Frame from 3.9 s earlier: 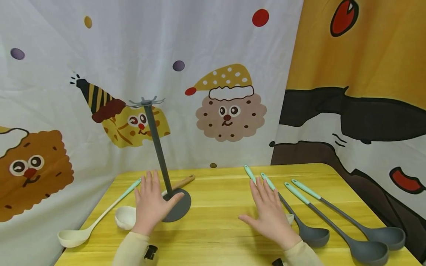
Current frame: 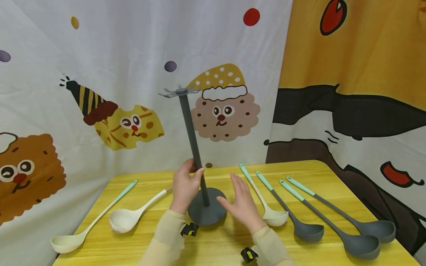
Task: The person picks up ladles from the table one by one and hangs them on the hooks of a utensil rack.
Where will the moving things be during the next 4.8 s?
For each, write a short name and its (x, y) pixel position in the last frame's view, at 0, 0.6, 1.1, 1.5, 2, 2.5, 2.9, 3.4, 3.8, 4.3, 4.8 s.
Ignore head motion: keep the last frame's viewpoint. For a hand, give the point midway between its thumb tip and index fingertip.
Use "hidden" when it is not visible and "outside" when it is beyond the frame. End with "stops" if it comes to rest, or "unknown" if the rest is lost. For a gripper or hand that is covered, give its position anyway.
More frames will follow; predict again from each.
gray utensil rack: (195, 151) (210, 152) (216, 155) (219, 156) stops
left hand: (204, 167) (217, 166) (222, 168) (225, 170) (227, 170) stops
right hand: (226, 186) (220, 187) (220, 191) (222, 191) (224, 191) (224, 191) (224, 193) (233, 189) (239, 177) (243, 175) (249, 179)

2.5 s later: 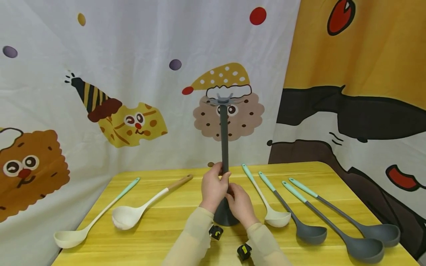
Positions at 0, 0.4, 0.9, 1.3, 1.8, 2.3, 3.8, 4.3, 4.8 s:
cream ladle with mint handle: (262, 196) (262, 196) (262, 196) (262, 196) (262, 196) (262, 196) (257, 191) stops
right hand: (227, 191) (226, 193) (236, 189) (241, 177) (246, 175) (251, 179) (261, 196) (262, 195) (261, 191)

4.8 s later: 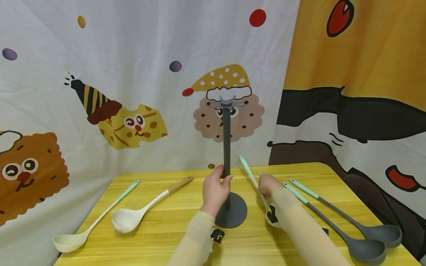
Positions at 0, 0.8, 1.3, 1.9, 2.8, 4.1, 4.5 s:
cream ladle with mint handle: (260, 191) (259, 186) (257, 181) (256, 171) (257, 152) (254, 143) (251, 143)
right hand: (262, 192) (261, 187) (258, 181) (256, 173) (257, 156) (254, 151) (251, 150)

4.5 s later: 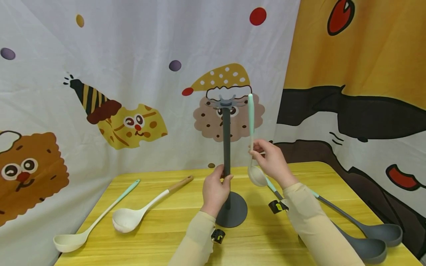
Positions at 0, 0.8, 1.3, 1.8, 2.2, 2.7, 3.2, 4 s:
cream ladle with mint handle: (252, 143) (248, 145) (247, 144) (244, 146) (241, 146) stops
right hand: (251, 150) (247, 153) (246, 153) (244, 155) (241, 155) (241, 155) (248, 159) (255, 170)

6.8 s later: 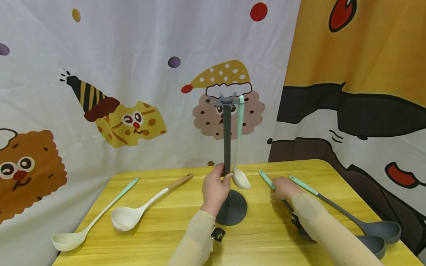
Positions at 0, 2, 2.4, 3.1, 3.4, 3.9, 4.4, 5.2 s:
gray ladle with mint handle: (288, 206) (284, 201) (281, 195) (277, 186) (277, 184) (275, 173) (274, 161) (269, 149)
right hand: (275, 193) (274, 187) (272, 181) (272, 173) (273, 170) (274, 162) (275, 153) (270, 145)

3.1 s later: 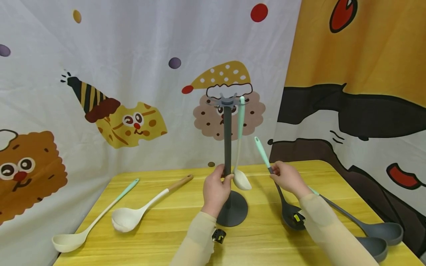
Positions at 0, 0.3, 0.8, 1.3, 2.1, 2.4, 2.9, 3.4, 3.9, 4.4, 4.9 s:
gray ladle with mint handle: (278, 187) (278, 185) (275, 174) (275, 162) (269, 150) (267, 148) (264, 148) (260, 151) (257, 152) (255, 153) (252, 155)
right hand: (273, 174) (274, 171) (275, 163) (276, 154) (271, 146) (269, 145) (265, 144) (260, 147) (257, 148) (255, 148) (251, 150)

